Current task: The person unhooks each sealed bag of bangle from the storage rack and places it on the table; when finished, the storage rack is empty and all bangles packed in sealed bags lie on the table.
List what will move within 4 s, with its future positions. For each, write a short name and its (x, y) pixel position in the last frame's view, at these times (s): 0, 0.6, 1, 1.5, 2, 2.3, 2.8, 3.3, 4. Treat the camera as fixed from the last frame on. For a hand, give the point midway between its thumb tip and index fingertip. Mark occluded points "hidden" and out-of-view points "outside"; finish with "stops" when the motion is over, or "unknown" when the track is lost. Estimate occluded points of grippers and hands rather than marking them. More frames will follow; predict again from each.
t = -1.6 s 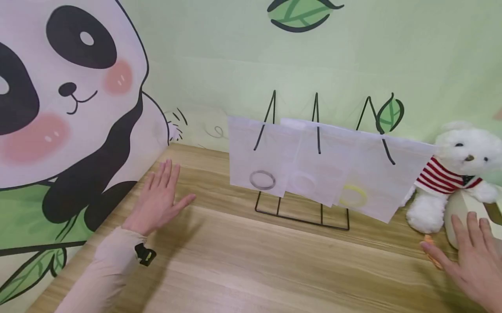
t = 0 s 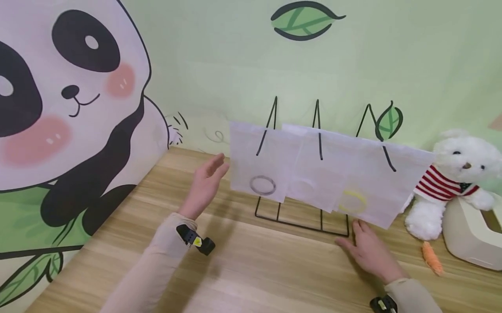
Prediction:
sealed bag with dark bangle: (261, 163) (261, 163) (263, 163) (261, 163) (257, 165) (253, 169) (247, 176) (241, 183) (228, 195)
left hand: (226, 157) (229, 155) (231, 155) (234, 153) (234, 151) (231, 150) (226, 156) (222, 161) (198, 175)

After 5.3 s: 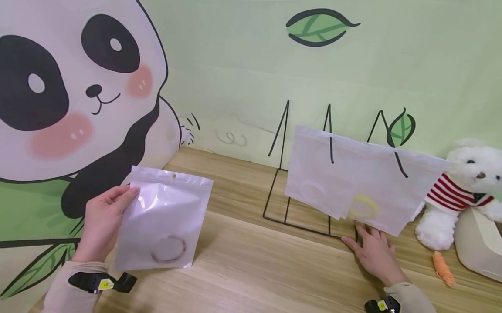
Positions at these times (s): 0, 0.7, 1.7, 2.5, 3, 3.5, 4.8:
sealed bag with dark bangle: (165, 219) (160, 237) (158, 246) (157, 248) (157, 248) (152, 248) (152, 248)
left hand: (144, 186) (149, 190) (153, 202) (156, 209) (161, 209) (217, 174) (281, 155)

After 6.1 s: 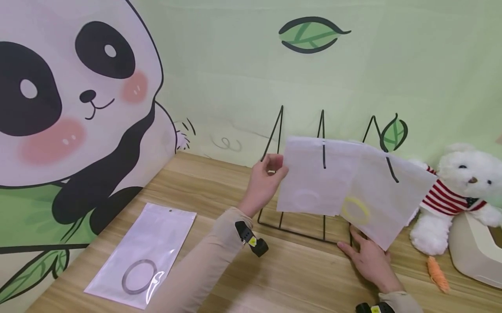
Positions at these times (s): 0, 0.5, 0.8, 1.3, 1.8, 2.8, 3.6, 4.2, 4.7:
sealed bag with white bangle: (318, 177) (318, 177) (318, 178) (316, 180) (315, 184) (303, 201) (284, 223) (242, 247) (219, 247)
left hand: (281, 163) (283, 164) (283, 163) (284, 163) (282, 166) (280, 172) (263, 194) (221, 210) (199, 204)

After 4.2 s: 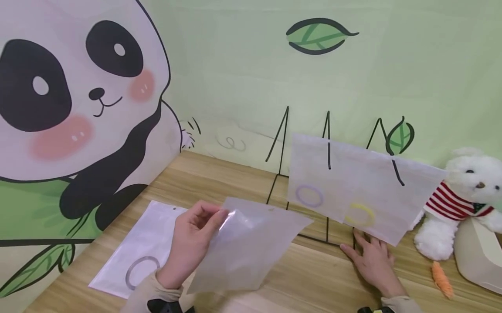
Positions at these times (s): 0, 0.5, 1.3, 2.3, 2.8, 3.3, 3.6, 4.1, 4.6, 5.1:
sealed bag with white bangle: (245, 246) (224, 246) (210, 250) (210, 254) (209, 257) stops
left hand: (225, 209) (203, 203) (201, 206) (198, 211) (197, 217) (196, 223) (194, 224) (192, 223) (198, 205) (236, 186)

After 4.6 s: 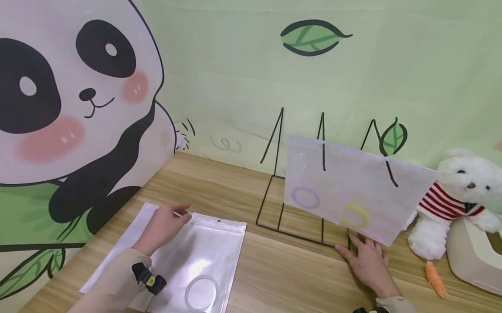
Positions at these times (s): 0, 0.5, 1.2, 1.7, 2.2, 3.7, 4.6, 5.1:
left hand: (193, 207) (231, 188) (276, 170) (282, 167) (280, 166) (291, 173) (290, 177) (293, 179)

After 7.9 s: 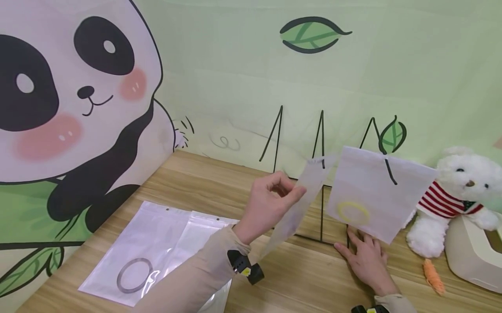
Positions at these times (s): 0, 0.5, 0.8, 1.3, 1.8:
sealed bag with purple bangle: (299, 203) (297, 208) (296, 211) (296, 217) (291, 232)
left hand: (295, 190) (292, 192) (292, 194) (293, 199) (274, 206)

